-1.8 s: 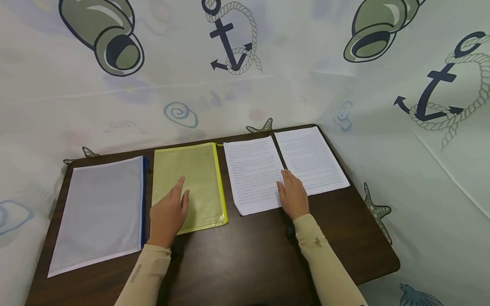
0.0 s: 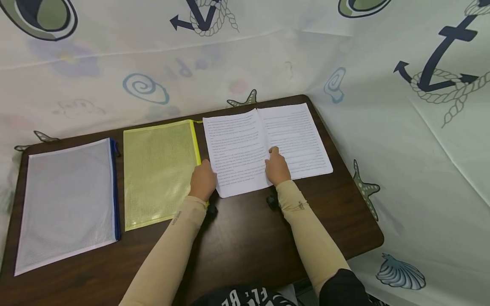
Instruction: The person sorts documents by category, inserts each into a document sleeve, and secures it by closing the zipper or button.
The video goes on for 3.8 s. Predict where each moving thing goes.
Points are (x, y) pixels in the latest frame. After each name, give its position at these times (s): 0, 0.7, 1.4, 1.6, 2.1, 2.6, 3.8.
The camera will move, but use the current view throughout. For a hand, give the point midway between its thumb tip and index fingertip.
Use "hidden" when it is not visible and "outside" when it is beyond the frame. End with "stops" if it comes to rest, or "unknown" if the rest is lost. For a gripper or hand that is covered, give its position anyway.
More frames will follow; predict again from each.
left hand: (205, 170) (207, 169) (208, 166) (208, 167) (186, 163) (185, 167) (182, 168)
right hand: (261, 155) (264, 154) (259, 157) (259, 156) (260, 156) (258, 158) (248, 160)

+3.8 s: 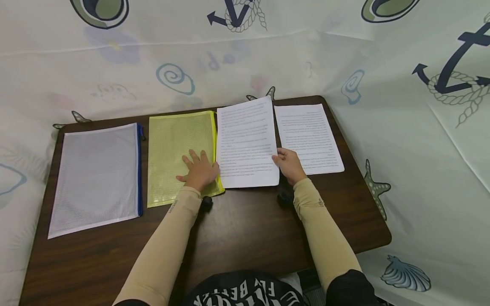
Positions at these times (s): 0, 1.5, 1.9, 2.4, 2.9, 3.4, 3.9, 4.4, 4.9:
stack of white printed documents: (247, 144) (241, 147) (242, 147) (237, 148) (237, 150) (233, 149) (231, 148) (227, 149) (226, 150)
right hand: (265, 153) (256, 151) (257, 152) (253, 150) (257, 151) (253, 154) (252, 156) (250, 158) (249, 160)

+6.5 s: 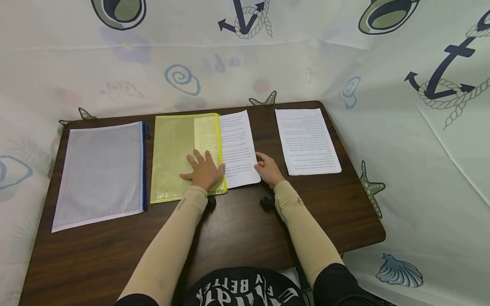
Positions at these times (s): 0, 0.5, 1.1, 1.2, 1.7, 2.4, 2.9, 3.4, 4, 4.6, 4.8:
stack of white printed documents: (225, 150) (221, 150) (220, 150) (219, 149) (219, 152) (219, 151) (218, 151) (214, 152) stops
right hand: (248, 158) (245, 159) (244, 158) (243, 158) (243, 160) (241, 160) (241, 159) (236, 159) (238, 163) stops

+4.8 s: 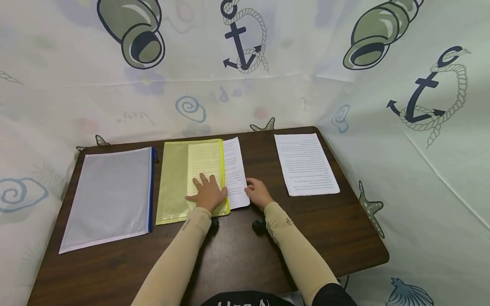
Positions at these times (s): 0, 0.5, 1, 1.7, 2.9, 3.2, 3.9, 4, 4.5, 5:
stack of white printed documents: (217, 173) (215, 173) (213, 174) (213, 174) (208, 174) (206, 175) (204, 174) (204, 175) (200, 175) (199, 175)
right hand: (238, 184) (238, 184) (235, 184) (234, 184) (230, 184) (229, 184) (227, 184) (226, 184) stops

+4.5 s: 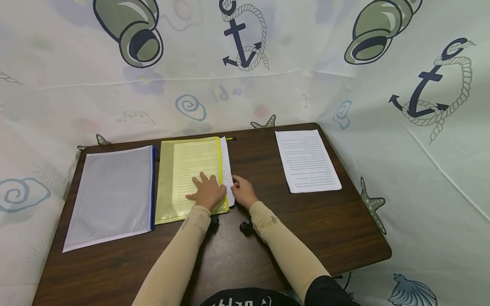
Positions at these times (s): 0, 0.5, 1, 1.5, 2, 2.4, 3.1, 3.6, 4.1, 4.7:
stack of white printed documents: (201, 173) (200, 174) (199, 175) (199, 176) (198, 176) (197, 176) (195, 176) (194, 176) (191, 177) (187, 176)
right hand: (226, 181) (223, 182) (222, 182) (221, 182) (217, 182) stops

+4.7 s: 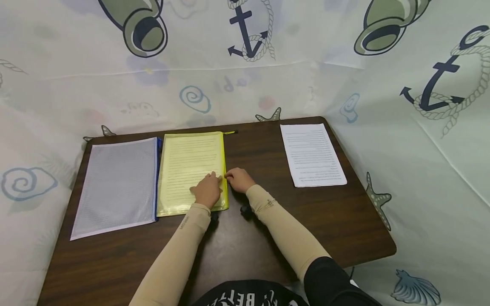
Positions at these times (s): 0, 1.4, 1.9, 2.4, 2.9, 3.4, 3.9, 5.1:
yellow mesh zipper document sleeve: (193, 172) (192, 174) (192, 174) (192, 174) (192, 174) (192, 180) (191, 184) (194, 187)
left hand: (215, 182) (215, 189) (215, 189) (213, 161) (214, 137) (213, 140) (218, 140) (220, 142)
right hand: (219, 177) (219, 137) (219, 143) (220, 144) (220, 144) (220, 146) (221, 148) (221, 157)

